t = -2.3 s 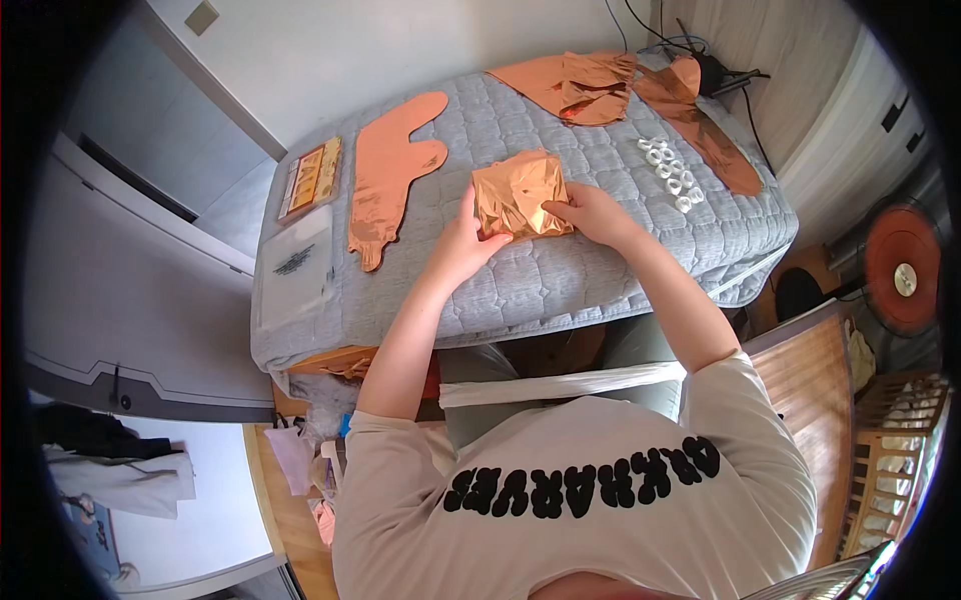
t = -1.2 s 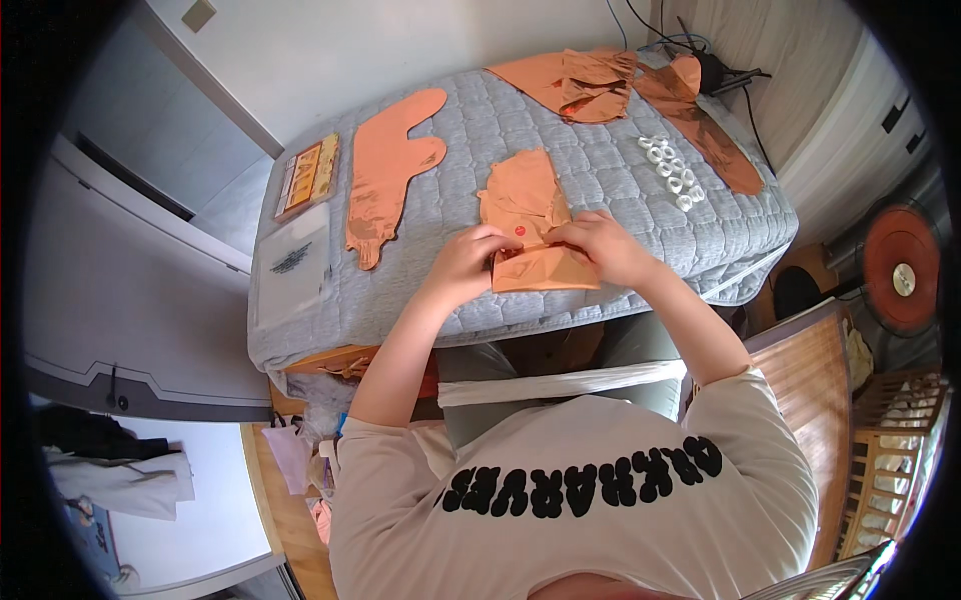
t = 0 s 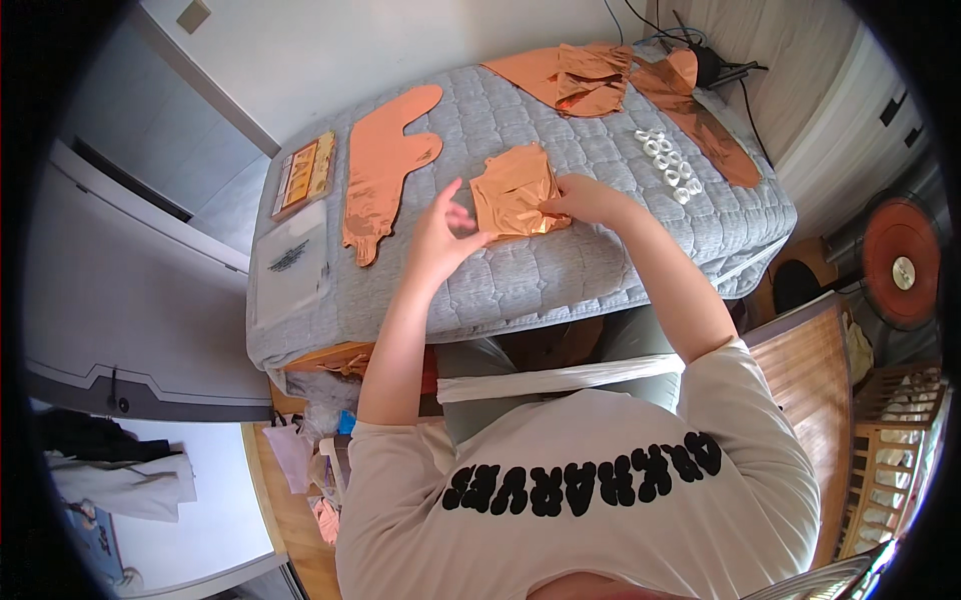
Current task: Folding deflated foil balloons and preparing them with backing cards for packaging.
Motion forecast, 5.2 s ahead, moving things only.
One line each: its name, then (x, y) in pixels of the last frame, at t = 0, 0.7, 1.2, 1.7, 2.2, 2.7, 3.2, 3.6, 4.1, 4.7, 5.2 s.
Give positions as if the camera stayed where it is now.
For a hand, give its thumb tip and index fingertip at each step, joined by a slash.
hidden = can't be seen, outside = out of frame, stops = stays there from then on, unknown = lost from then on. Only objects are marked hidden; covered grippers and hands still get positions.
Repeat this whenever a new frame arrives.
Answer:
left hand: (486, 238)/(461, 186) (535, 222)/(523, 180) (537, 231)/(524, 181) unknown
right hand: (541, 209)/(545, 207) (561, 214)/(568, 199) (568, 224)/(572, 201) (569, 225)/(575, 200) (553, 200)/(550, 164) (523, 210)/(531, 170) (519, 213)/(531, 169) (511, 217)/(514, 172) (588, 167)/(586, 159) (561, 213)/(565, 192) (556, 214)/(559, 191)

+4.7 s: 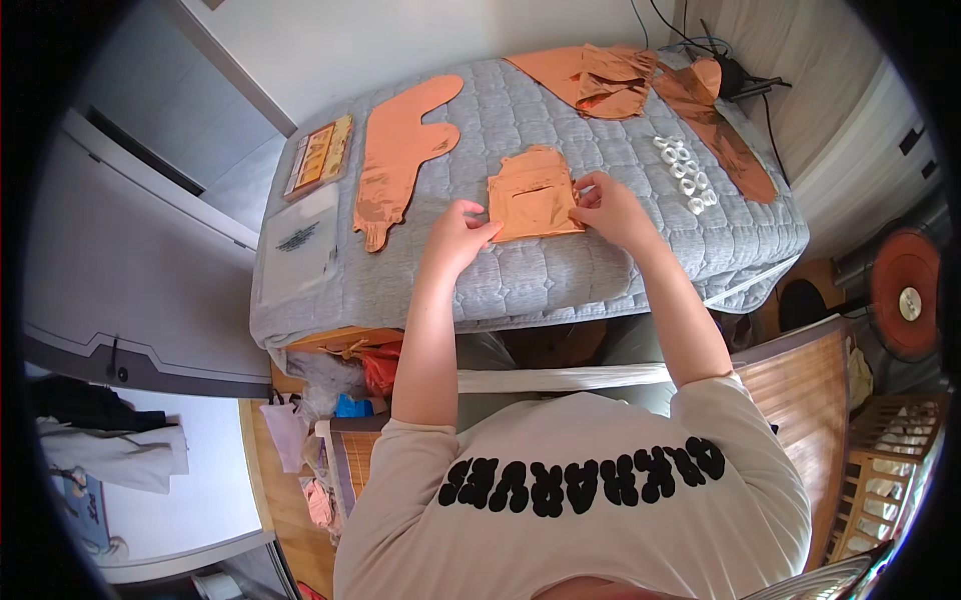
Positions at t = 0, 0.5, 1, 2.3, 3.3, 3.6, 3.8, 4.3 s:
folded rose-gold foil balloon: (533, 196) (534, 199) (518, 194) (545, 194) (558, 258) (533, 248) (540, 252) (545, 251)
left hand: (499, 225)/(479, 213) (502, 222)/(489, 214) (507, 223)/(492, 178) (552, 240)/(534, 180) (532, 231)/(521, 226) (519, 219)/(516, 203) (532, 225)/(550, 187) (540, 230)/(549, 188)
right hand: (574, 213)/(579, 192) (568, 214)/(572, 191) (526, 208)/(527, 173) (573, 187)/(560, 163) (585, 223)/(575, 187) (556, 202)/(554, 173) (556, 198)/(552, 171) (574, 214)/(559, 202)

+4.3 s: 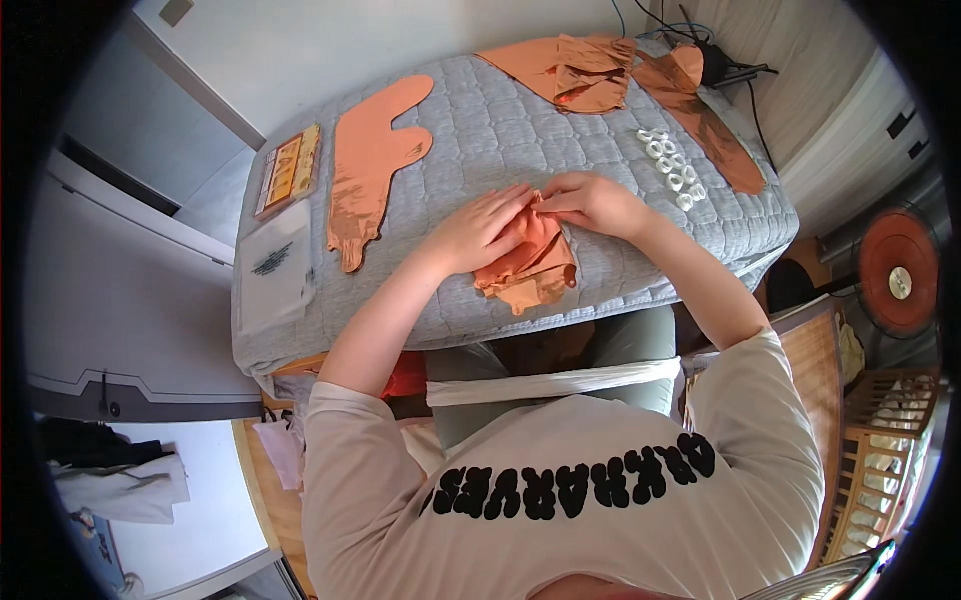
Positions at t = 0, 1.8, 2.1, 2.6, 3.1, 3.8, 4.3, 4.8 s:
left hand: (523, 236)/(530, 191) (521, 232)/(532, 194) (521, 237)/(533, 192) (516, 218)/(531, 187) (537, 244)/(547, 198) (528, 257)/(547, 194) (517, 203)/(540, 190) (523, 226)/(545, 203)
right hand: (558, 217)/(541, 205) (557, 230)/(544, 219) (556, 232)/(548, 221) (558, 233)/(551, 223) (565, 249)/(552, 235) (559, 266)/(559, 254) (529, 234)/(532, 224) (542, 264)/(532, 246)

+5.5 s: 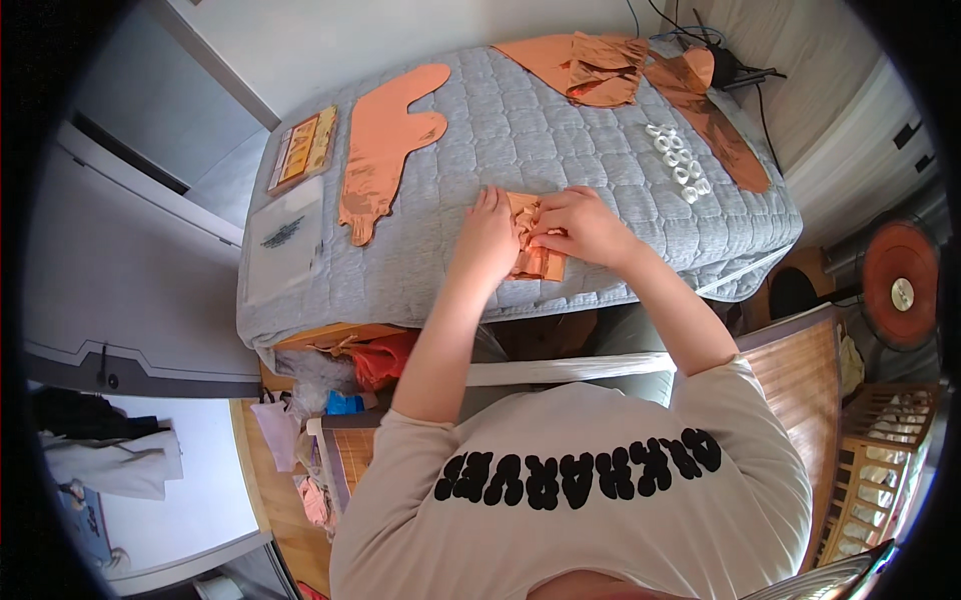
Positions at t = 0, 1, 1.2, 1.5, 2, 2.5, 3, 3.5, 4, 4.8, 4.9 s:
folded rose-gold foil balloon: (530, 237) (531, 231) (529, 232) (526, 232) (530, 223) (523, 223) (524, 218) (527, 216) (523, 230) (567, 191) (569, 190)
left hand: (511, 214)/(500, 186) (525, 216)/(527, 182) unknown
right hand: (544, 240)/(544, 235) (555, 258)/(544, 247) (555, 256)/(546, 248) (537, 234)/(532, 225) (535, 223)/(531, 210) (534, 227)/(530, 214) (534, 223)/(532, 209) (563, 272)/(545, 228) (563, 267)/(542, 244) (585, 204)/(588, 200) (585, 203)/(589, 199)

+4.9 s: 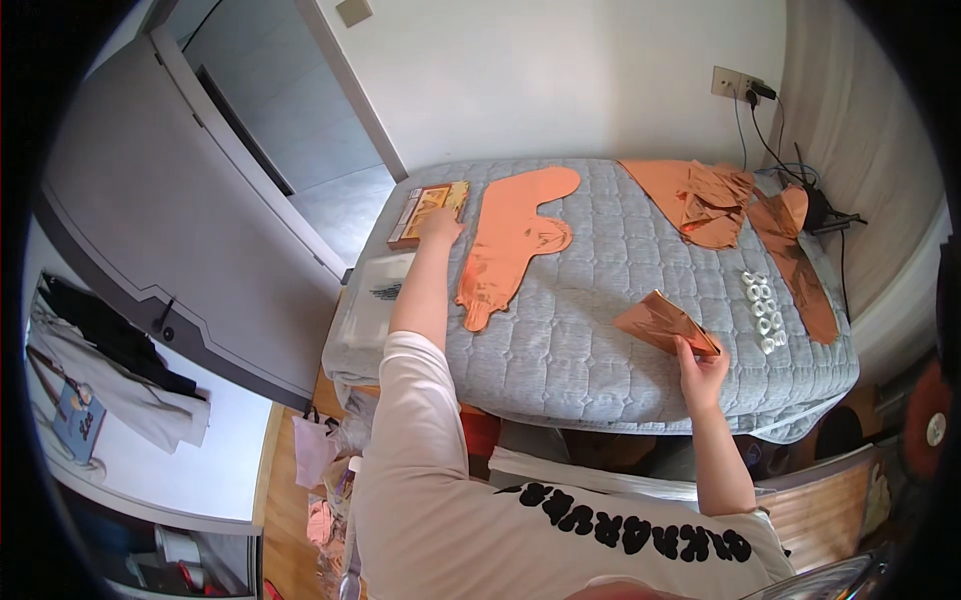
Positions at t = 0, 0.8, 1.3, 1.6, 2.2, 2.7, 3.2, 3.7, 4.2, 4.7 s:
folded rose-gold foil balloon: (665, 324) (659, 308) (775, 425) (798, 438) (728, 388) (650, 313) (653, 329) (648, 335) (658, 332) (662, 332)
printed backing card with gray back: (428, 211) (418, 131) (659, 324) (659, 336) stops
small white ribbon roll: hidden hidden hidden (756, 334) (652, 310) hidden hidden hidden hidden hidden
left hand: (466, 227)/(446, 217) (410, 168)/(404, 164) (612, 337)/(616, 302) (751, 352)/(755, 339) (628, 336)/(635, 303) (611, 351)/(602, 304) (648, 331)/(651, 291) (640, 344)/(660, 305) (626, 364)/(661, 319) (656, 363)/(663, 307)
right hand: (677, 339)/(680, 336) (674, 326)/(675, 322) (776, 436)/(772, 418) (798, 449)/(798, 433) (745, 388)/(751, 365) (658, 310)/(679, 284) (659, 317)/(680, 284) (654, 327)/(665, 292) (677, 368)/(674, 296) (679, 373)/(673, 297)

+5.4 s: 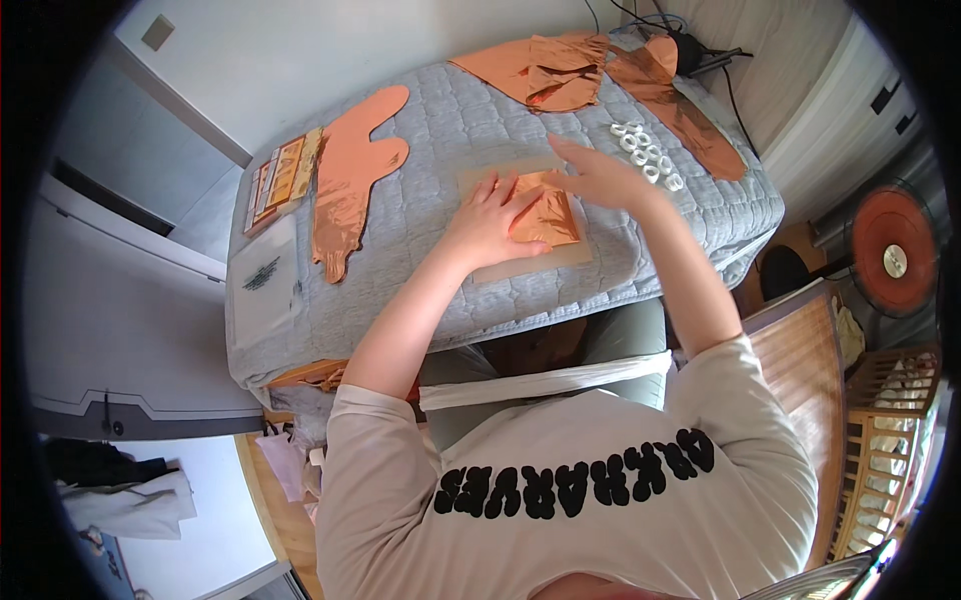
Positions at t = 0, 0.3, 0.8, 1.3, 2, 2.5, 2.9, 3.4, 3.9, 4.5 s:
folded rose-gold foil balloon: (541, 211) (524, 211) (512, 216) (511, 217) (510, 213) (514, 210) (513, 209) (510, 210) (508, 212) (514, 175)
printed backing card with gray back: (526, 219) (518, 218) (518, 219) (515, 219) (513, 218) (513, 218) (513, 218) (513, 218) (513, 217) (516, 183)
clear plastic packaging bag: (264, 282) (264, 282) (264, 282) (264, 282) (264, 282) (268, 282) (261, 270) (248, 256) (376, 273) (406, 272)
left hand: (543, 251)/(537, 191) (544, 251)/(526, 184) (506, 249)/(486, 187) (497, 268)/(486, 191) (278, 270)/(262, 263) (266, 311)/(259, 311) (243, 296)/(239, 298) (229, 298)/(227, 301) (404, 259)/(389, 245) (473, 258)/(459, 223)
right hand: (553, 208)/(548, 148) (530, 202)/(538, 170) (518, 225)/(542, 173) (512, 254)/(527, 181) (497, 238)/(521, 180) (510, 225)/(523, 176) (511, 223)/(524, 175) unknown

